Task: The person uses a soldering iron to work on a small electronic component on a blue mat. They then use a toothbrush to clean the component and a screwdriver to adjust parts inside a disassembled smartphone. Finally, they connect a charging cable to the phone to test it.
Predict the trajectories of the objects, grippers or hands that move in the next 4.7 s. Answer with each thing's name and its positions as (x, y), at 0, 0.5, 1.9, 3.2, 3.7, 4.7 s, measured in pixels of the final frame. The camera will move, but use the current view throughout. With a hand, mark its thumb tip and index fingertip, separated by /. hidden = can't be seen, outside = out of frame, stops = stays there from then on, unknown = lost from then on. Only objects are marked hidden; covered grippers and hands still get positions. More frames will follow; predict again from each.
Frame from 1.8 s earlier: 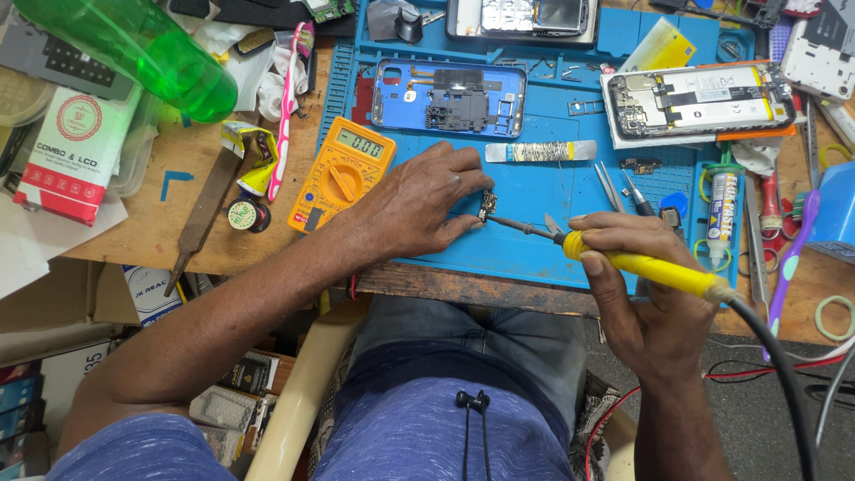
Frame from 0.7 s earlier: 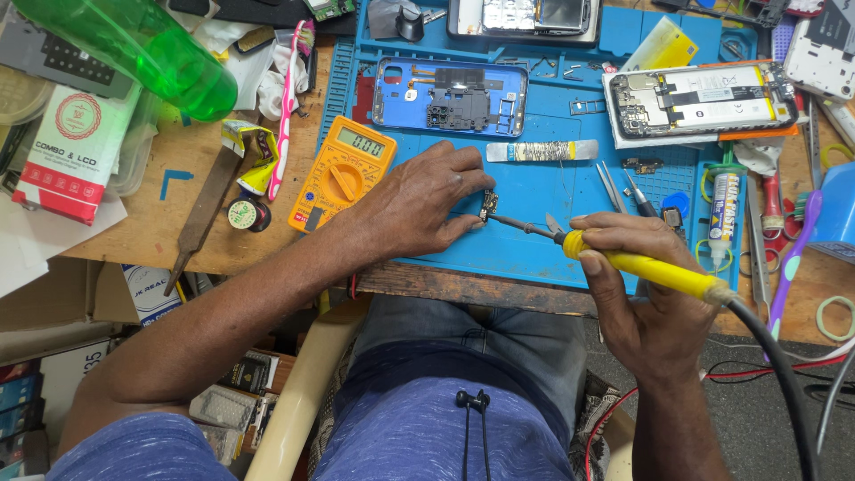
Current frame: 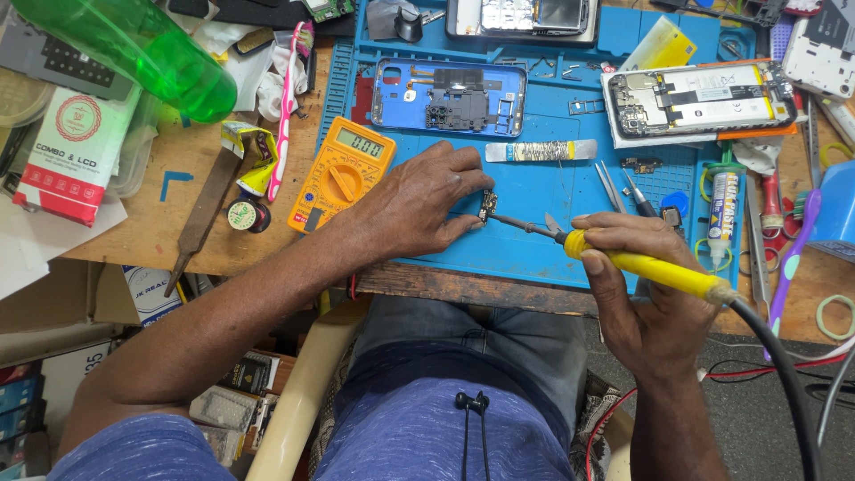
yellow soldering iron: (628, 261) (629, 249) (633, 231) (639, 262) (631, 259) (632, 259)
right hand: (587, 249)/(599, 237) (588, 239)/(597, 230) (594, 226)/(603, 216) (600, 253)/(614, 236) (589, 249)/(602, 232) (591, 247)/(603, 239)

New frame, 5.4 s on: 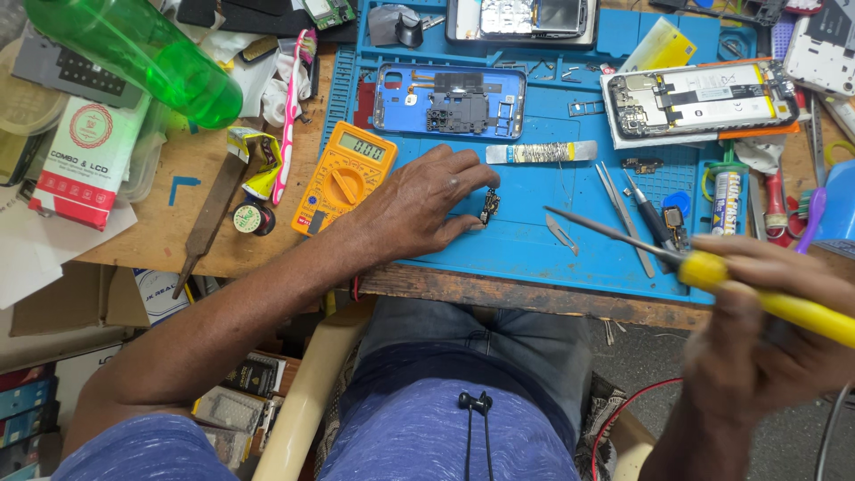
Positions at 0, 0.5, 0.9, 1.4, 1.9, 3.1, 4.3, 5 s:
yellow soldering iron: (741, 287) outside outside outside hidden hidden hidden hidden
small charging circuit board: (490, 204) (504, 234) (554, 212) (584, 215) (554, 254) (554, 254) (554, 254) (510, 222)
purple toothbrush: (811, 227) (811, 227) (811, 227) (811, 227) hidden outside (562, 271) (534, 253)
left hand: (470, 230)/(487, 190) (488, 237)/(496, 196) (512, 218)/(524, 175) (541, 221)/(557, 174) (371, 175)/(346, 119) outside (449, 211)/(500, 197) (455, 257)/(504, 227)
right hand: (713, 270)/(723, 257) outside outside outside outside outside (566, 320)/(568, 260) (552, 305)/(534, 236)

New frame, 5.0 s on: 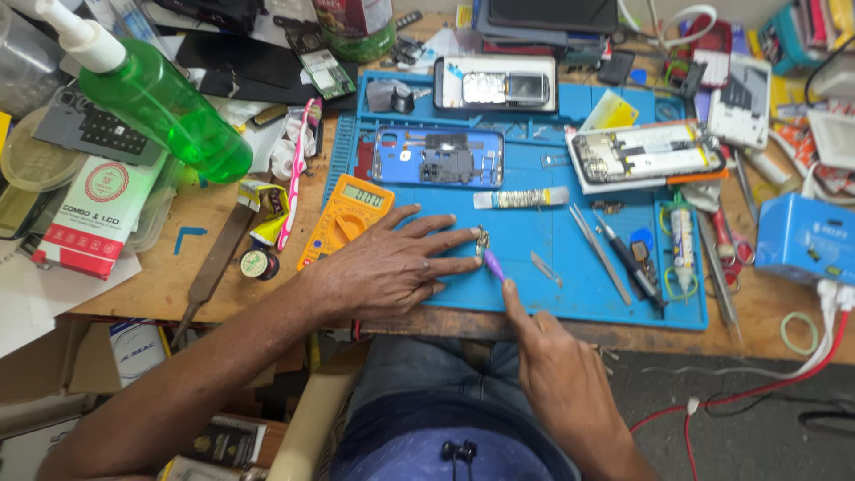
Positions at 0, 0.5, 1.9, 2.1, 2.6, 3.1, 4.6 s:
small charging circuit board: (481, 243) (471, 248) (480, 258) (479, 260) (479, 255) (465, 252) (461, 247)
purple toothbrush: (505, 283) (502, 286) (518, 273) (517, 272) (490, 280) (547, 271) (520, 247)
left hand: (438, 289)/(477, 261) (431, 289)/(474, 272) (468, 264)/(469, 253) (470, 265)/(468, 253) (469, 265)/(466, 253) (458, 247)/(460, 241) (444, 265)/(461, 255)
right hand: (525, 327)/(503, 267) (523, 324)/(498, 265) (525, 320)/(510, 269) (521, 320)/(505, 269) (525, 325)/(505, 272) (562, 318)/(555, 268) (531, 297)/(510, 252)

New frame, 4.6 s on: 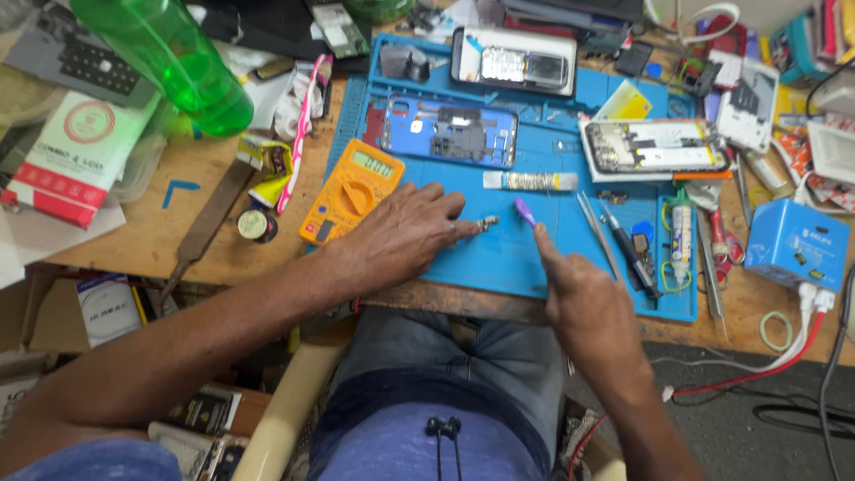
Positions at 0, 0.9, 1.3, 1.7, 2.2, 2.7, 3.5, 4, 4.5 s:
small charging circuit board: (486, 222) (486, 228) (485, 222) (483, 221) (546, 248) (552, 250) (567, 261) (768, 348) hidden
purple toothbrush: (534, 227) (555, 223) (543, 245) (556, 207) (703, 197) (729, 236) stops
opened smartphone with white battery: (655, 146) (655, 146) (655, 146) (655, 146) (655, 146) (655, 146) (655, 146) (655, 146) (692, 147)
left hand: (457, 240)/(474, 230) (472, 240)/(473, 226) (468, 210)/(482, 202) (466, 211)/(477, 208) (528, 251)/(528, 241) (542, 260)/(540, 230) (543, 257)/(555, 223) (621, 237)/(623, 219) (714, 185)/(733, 115)
right hand: (540, 279)/(524, 231) (563, 276)/(564, 227) (555, 291)/(556, 242) (572, 260)/(563, 216) (664, 233)/(671, 208) (552, 257)/(551, 239) (568, 256)/(570, 241) (732, 324)/(725, 320) (750, 263)/(765, 261)

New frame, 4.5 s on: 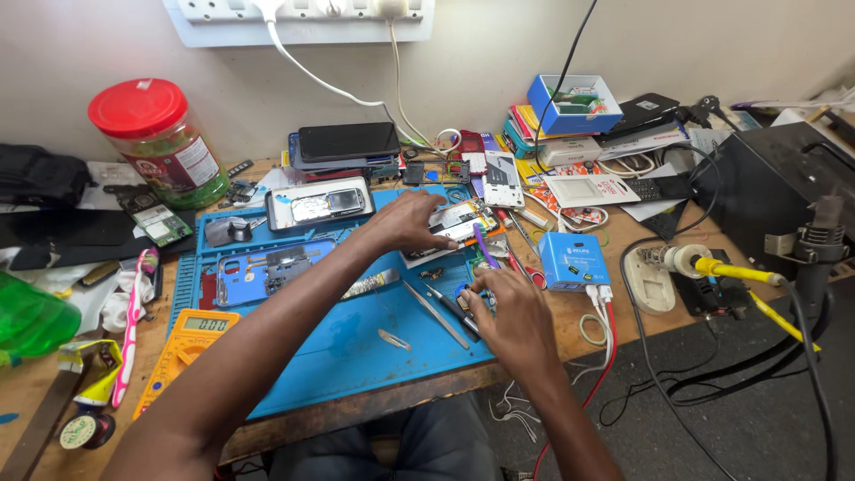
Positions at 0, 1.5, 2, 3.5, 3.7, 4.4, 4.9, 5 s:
opened smartphone with white battery: (452, 224) (291, 374) (248, 446) outside (207, 412) (282, 382) stops
orange and white box: (458, 246) (458, 246) (424, 245) (261, 375) stops
round blue and white solder wick spool: (203, 397) (203, 397) (203, 397) (333, 241) (363, 195) hidden hidden hidden
left hand: (451, 250)/(443, 201) (271, 420)/(267, 332) outside/(213, 396) outside (189, 477)/(170, 371) (301, 368)/(313, 337) (326, 331)/(325, 335) (327, 330)/(328, 334)
right hand: (468, 299)/(478, 293) (382, 314)/(374, 302) (403, 286)/(381, 266) (328, 263)/(322, 228) (357, 211)/(355, 181) (349, 368)/(346, 354) stops

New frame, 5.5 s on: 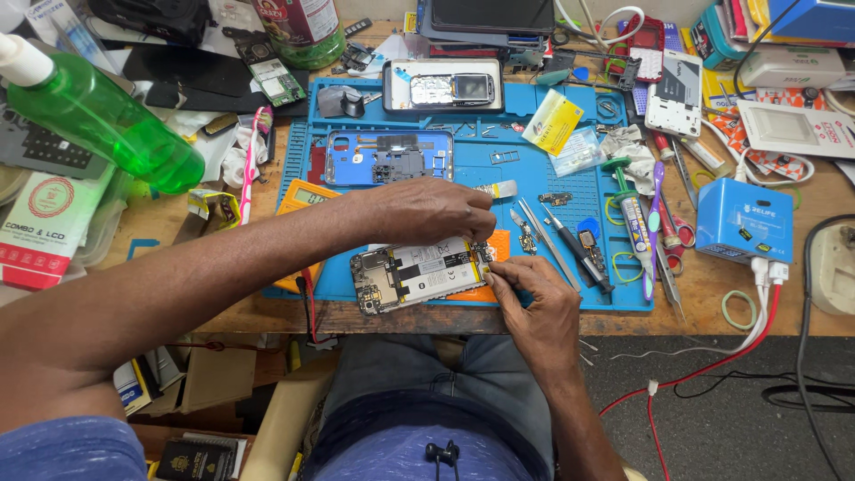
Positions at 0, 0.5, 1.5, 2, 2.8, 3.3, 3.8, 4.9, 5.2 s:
small charging circuit board: (528, 239) (528, 239) (528, 239) (528, 239) (508, 252) (480, 266) (504, 248) (477, 243) (471, 241)
opened smartphone with white battery: (422, 270) (423, 268) (412, 281) (415, 282) (373, 282) (373, 282) (373, 282) (414, 265) (408, 265)
small dark circuit board: (482, 251) (483, 251) (476, 241) (558, 187) (556, 201) stops
left hand: (473, 236)/(474, 236) (475, 236)/(474, 237) (425, 253)/(470, 245) (434, 279)/(460, 244) (460, 267)/(465, 245) (482, 269)/(478, 258) (462, 255)/(459, 233) (447, 273)/(466, 245) (447, 273)/(466, 245)
right hand: (490, 277)/(493, 262) (491, 275)/(495, 260) (486, 261)/(495, 253) (564, 196)/(568, 185) (518, 264)/(522, 255) (507, 263)/(513, 241) (511, 259)/(518, 236) (497, 246)/(494, 233) (491, 252)/(487, 236)

